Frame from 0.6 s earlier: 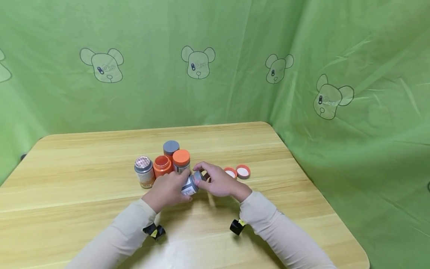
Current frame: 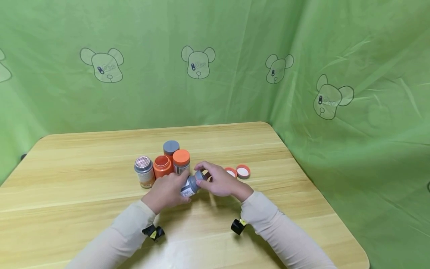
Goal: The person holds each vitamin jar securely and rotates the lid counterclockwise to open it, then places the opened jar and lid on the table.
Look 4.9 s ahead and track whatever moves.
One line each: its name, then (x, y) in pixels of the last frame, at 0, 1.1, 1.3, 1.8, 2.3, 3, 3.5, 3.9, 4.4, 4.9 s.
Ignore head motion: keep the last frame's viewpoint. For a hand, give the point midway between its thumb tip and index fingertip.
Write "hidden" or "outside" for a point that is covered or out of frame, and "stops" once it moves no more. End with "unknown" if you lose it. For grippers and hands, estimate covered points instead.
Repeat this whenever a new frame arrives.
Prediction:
gray foil-sealed vitamin jar: (187, 188) (175, 185) (172, 185) (169, 184) (167, 184) (161, 186) (158, 183) (157, 182) (157, 182) (153, 175)
gray lid with orange interior: (200, 179) (228, 171) (233, 171) (243, 171) stops
gray lid with orange interior: (243, 172) hidden hidden (241, 165) (241, 159) (236, 159) stops
left hand: (201, 188) (190, 186) (188, 185) (185, 184) (184, 182) (178, 181) (173, 176) (172, 174) (175, 166) (191, 178)
right hand: (206, 175) (232, 170) (237, 170) (252, 164) (254, 161) (248, 162) (248, 163) (247, 163) (237, 152) (205, 153)

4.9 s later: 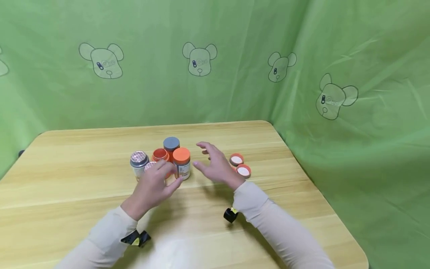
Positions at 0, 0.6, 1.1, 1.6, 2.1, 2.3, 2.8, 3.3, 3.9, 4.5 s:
gray labeled vitamin jar: (182, 167) (182, 167) (184, 169) (190, 171) (191, 172) (193, 175) (191, 181) stops
orange jar lid: (181, 155) (181, 155) (183, 155) (190, 157) (191, 158) (192, 161) (196, 170) (199, 171) stops
left hand: (191, 177) (195, 189) (195, 188) (196, 185) (197, 183) (198, 179) (206, 181) (202, 181) stops
right hand: (205, 152) (190, 161) (192, 162) (199, 163) (200, 165) (201, 166) (201, 168) (206, 168) stops

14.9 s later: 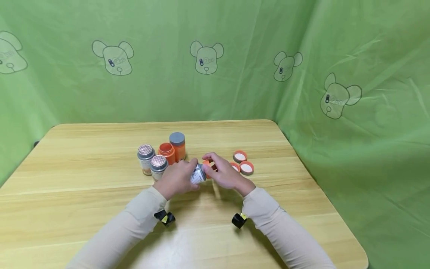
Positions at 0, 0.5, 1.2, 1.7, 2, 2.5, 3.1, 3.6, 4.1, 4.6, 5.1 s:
gray labeled vitamin jar: (196, 175) (196, 174) (196, 173) (192, 171) (190, 170) (187, 173) (182, 165) (177, 158) stops
orange jar lid: (207, 167) (207, 167) (212, 162) (221, 157) (222, 155) stops
orange vitamin jar: (179, 151) (179, 151) (179, 151) (179, 151) (179, 151) (179, 151) (179, 151) (180, 147) (189, 151) (201, 165) (201, 170)
gray jar lid: (177, 138) (177, 138) (177, 138) (177, 138) (177, 138) (177, 138) (177, 138) (180, 137) (193, 141) (208, 153) (211, 164)
left hand: (209, 178) (209, 177) (207, 175) (204, 172) (204, 170) (201, 167) (197, 160) (207, 178) (205, 186) (207, 176) (216, 173)
right hand: (213, 161) (212, 163) (216, 158) (228, 156) (233, 157) (234, 156) (203, 143) (192, 142) (199, 140) (213, 151) (216, 160)

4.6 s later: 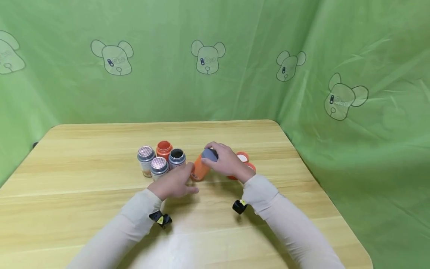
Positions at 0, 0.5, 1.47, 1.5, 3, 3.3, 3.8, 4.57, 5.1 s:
orange vitamin jar: (202, 167) (203, 173) (200, 174) stops
gray jar lid: (210, 155) (213, 166) stops
left hand: (208, 178) (217, 175) (215, 175) stops
right hand: (214, 153) (217, 162) stops

